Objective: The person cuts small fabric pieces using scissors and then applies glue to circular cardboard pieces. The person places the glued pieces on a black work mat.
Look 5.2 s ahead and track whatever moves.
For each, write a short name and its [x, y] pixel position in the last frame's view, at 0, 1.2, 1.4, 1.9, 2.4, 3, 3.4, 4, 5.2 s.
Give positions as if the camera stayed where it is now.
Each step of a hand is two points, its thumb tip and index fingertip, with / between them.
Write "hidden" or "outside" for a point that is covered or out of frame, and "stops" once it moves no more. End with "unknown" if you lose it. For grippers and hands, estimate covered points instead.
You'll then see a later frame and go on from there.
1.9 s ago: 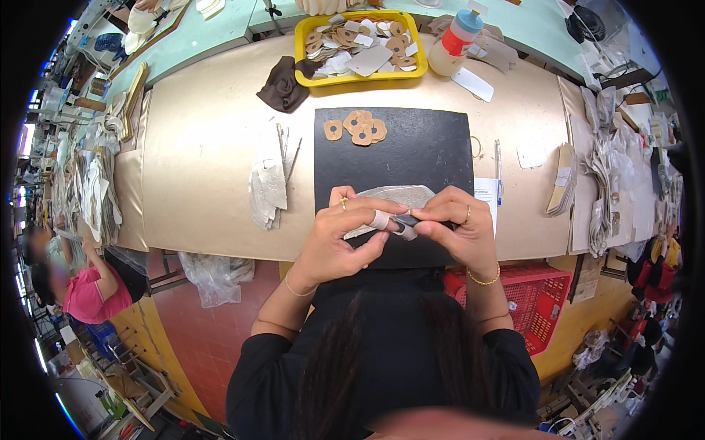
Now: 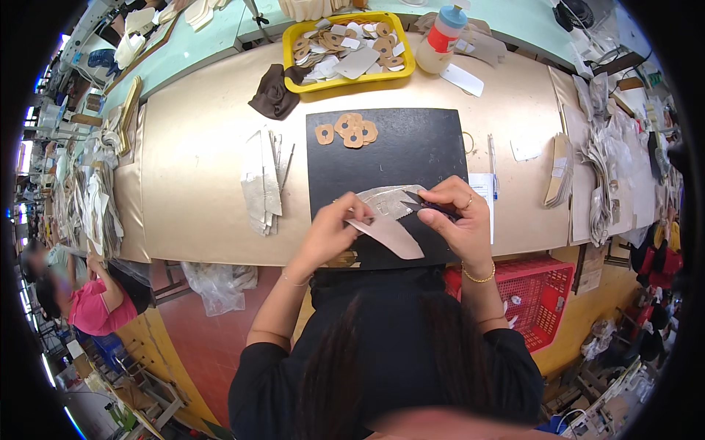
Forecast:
dark thread snips: [430, 206] [410, 213] [406, 215] [406, 215] [406, 215] [412, 201] [412, 205] [411, 203] [410, 220]
beige metallic fabric piece: [380, 229] [365, 211] [365, 211] [367, 211] [368, 211] [373, 208] [367, 210] [369, 210] [372, 224]
left hand: [361, 229]/[360, 218] [379, 222]/[380, 208] [382, 222]/[383, 207] [388, 226]/[383, 208] [389, 226]/[384, 208] [390, 224]/[380, 208] [384, 210]/[377, 198] [377, 211]/[379, 199] [385, 240]/[388, 229]
right hand: [418, 215]/[420, 197] [400, 225]/[401, 199] [398, 227]/[399, 204] [400, 226]/[401, 206] [399, 225]/[403, 205] [408, 208]/[412, 194] [400, 214]/[408, 194] [402, 212]/[408, 194] [404, 230]/[407, 211]

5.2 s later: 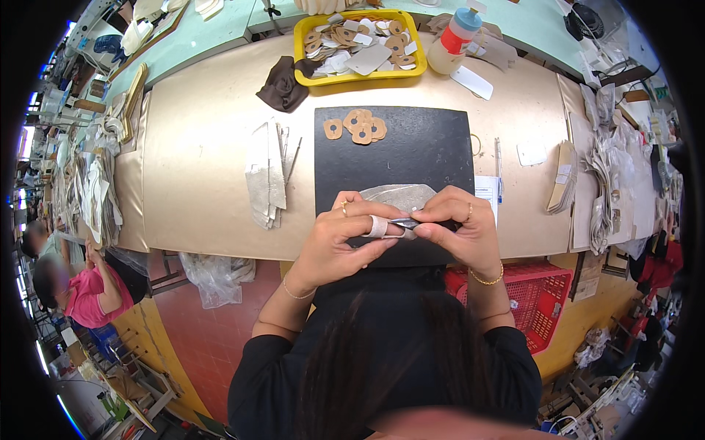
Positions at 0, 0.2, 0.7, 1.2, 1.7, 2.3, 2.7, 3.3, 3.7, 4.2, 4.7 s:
dark thread snips: [419, 224] [420, 225] [419, 224] [419, 220] [432, 214] [415, 225] [414, 222] [417, 223] [416, 224] [447, 205] [448, 201]
beige metallic fabric piece: [380, 227] [380, 227] [381, 228] [384, 226] [381, 243] [384, 249] [387, 247] [387, 252] [387, 253] [320, 197] [266, 175]
left hand: [392, 243]/[396, 232] [391, 243]/[396, 234] [391, 245]/[397, 236] [392, 245]/[398, 237] [374, 254]/[385, 242] [371, 260]/[385, 246] [376, 250]/[390, 243] [373, 253]/[393, 245] [376, 253]/[397, 245] [255, 175]/[317, 167] [257, 190]/[247, 196]
right hand: [412, 234]/[416, 215] [414, 235]/[418, 218] [415, 232]/[416, 218] [414, 227]/[414, 212] [421, 224]/[422, 203] [407, 239]/[409, 216] [411, 232]/[414, 216] [414, 235]/[419, 217] [415, 235]/[420, 217] [432, 218]/[441, 197] [434, 212]/[444, 187]

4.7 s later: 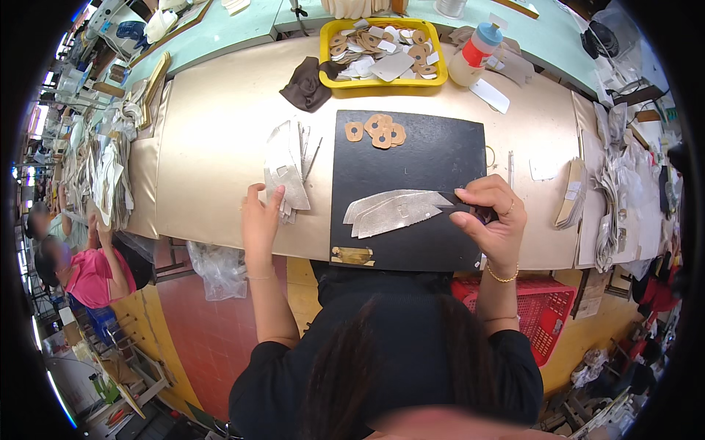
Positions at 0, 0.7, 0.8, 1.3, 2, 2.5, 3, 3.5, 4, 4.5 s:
dark thread snips: [463, 207] [465, 213] [464, 213] [485, 188] [465, 185] [438, 190] [438, 204] [425, 215] [403, 208] [442, 217]
beige metallic fabric piece: [397, 213] [413, 211] [413, 211] [391, 235] [352, 244] [325, 237] [315, 240] [386, 210] [310, 199] [476, 284]
left hand: [274, 185]/[264, 191] [394, 220]/[385, 207] [400, 222]/[390, 212] [407, 235]/[389, 230] [390, 190]/[396, 192] [382, 189]/[385, 185] [380, 207]/[386, 193] [393, 219]/[398, 209] [376, 220]/[382, 216] [402, 239]/[404, 226]
right hand: [448, 217]/[460, 193] [449, 222]/[460, 200] [449, 221]/[461, 201] [479, 200]/[483, 182] [481, 180]/[458, 172] [456, 181]/[433, 176] [425, 222]/[430, 190] [416, 230]/[419, 202] [399, 220]/[397, 196] [430, 231]/[435, 208]

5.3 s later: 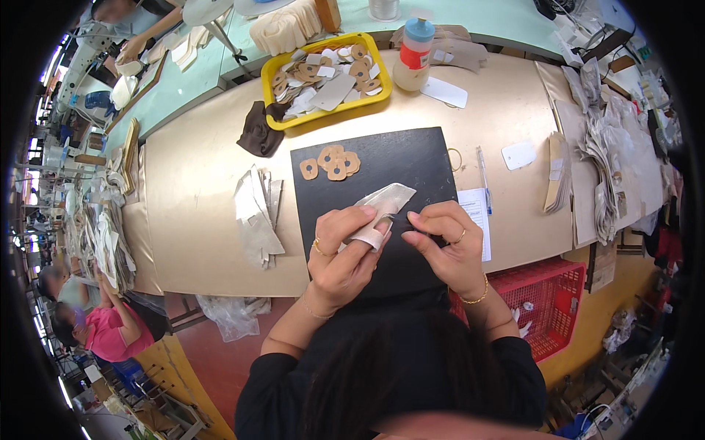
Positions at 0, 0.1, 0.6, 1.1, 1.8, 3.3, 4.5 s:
dark thread snips: [419, 228] [410, 231] [375, 227] [386, 234] [382, 237] [381, 241] [395, 215]
beige metallic fabric piece: [371, 234] [360, 238] [326, 241] [344, 237] [346, 242] [354, 268] [244, 221]
left hand: [383, 231]/[379, 229] [372, 235]/[368, 231] [346, 240]/[338, 237] [355, 247]/[353, 236] [357, 256]/[355, 244] [345, 261]/[359, 252] [265, 230]/[251, 223]
right hand: [404, 236]/[410, 220] [397, 240]/[402, 224] [368, 239]/[368, 220] [381, 248]/[381, 224] [382, 248]/[381, 230] [384, 252]/[380, 235] [386, 230]/[386, 206]

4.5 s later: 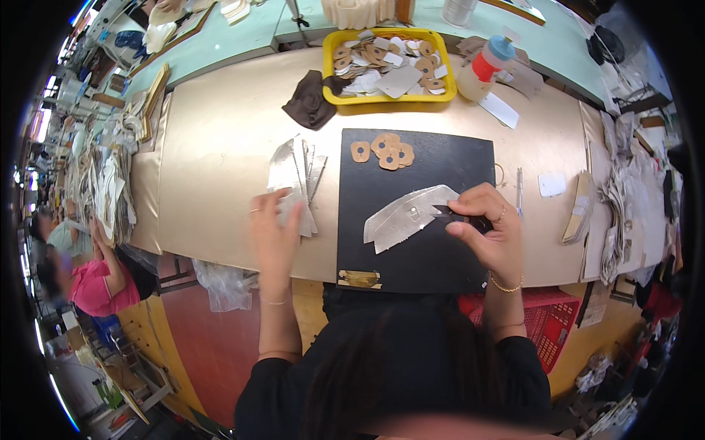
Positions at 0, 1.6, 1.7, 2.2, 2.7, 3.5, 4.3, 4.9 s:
dark thread snips: [457, 217] [438, 230] [437, 233] [439, 228] [438, 230] [442, 222] [443, 231] [444, 238]
beige metallic fabric piece: [410, 217] [402, 226] [403, 228] [406, 225] [407, 225] [403, 224] [406, 230] [412, 238]
left hand: [300, 205]/[285, 195] [406, 221]/[413, 215] [408, 222]/[413, 212] [412, 224]/[417, 213] [415, 226]/[419, 214] [415, 230]/[414, 215] [415, 242]/[416, 232] [419, 255]/[421, 245]
right hand: [445, 229]/[451, 206] [430, 242]/[436, 218] [428, 244]/[433, 220] [430, 240]/[436, 220] [432, 239]/[438, 219] [432, 233]/[443, 217] [438, 241]/[444, 222] [442, 251]/[445, 231]

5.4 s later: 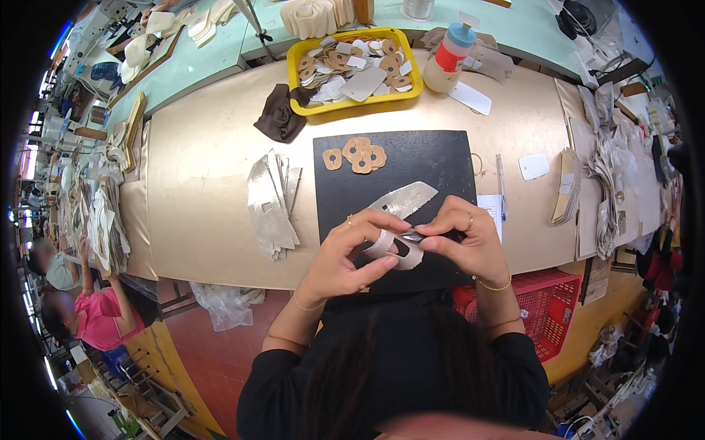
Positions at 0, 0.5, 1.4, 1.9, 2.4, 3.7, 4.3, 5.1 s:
dark thread snips: [423, 235] [419, 242] [417, 243] [417, 243] [420, 245] [438, 206] [454, 187] [444, 204]
beige metallic fabric piece: [391, 249] [394, 268] [391, 274] [390, 275] [392, 279] [266, 206] stops
beige metallic fabric piece: [398, 205] [398, 205] [398, 205] [398, 205] [398, 205] [391, 208] [405, 238] [393, 229]
left hand: [394, 262]/[398, 243] [388, 269]/[408, 250] [383, 255]/[395, 255] [383, 254]/[394, 256] [390, 257]/[403, 256] [376, 218]/[368, 194] [378, 231]/[381, 227] [368, 229]/[371, 226]
right hand: [420, 249]/[420, 229] [417, 256]/[415, 234] [420, 252]/[418, 234] [420, 252]/[417, 234] [425, 255]/[420, 236] [429, 220]/[432, 197] [459, 189]/[447, 177] [410, 225]/[428, 218]

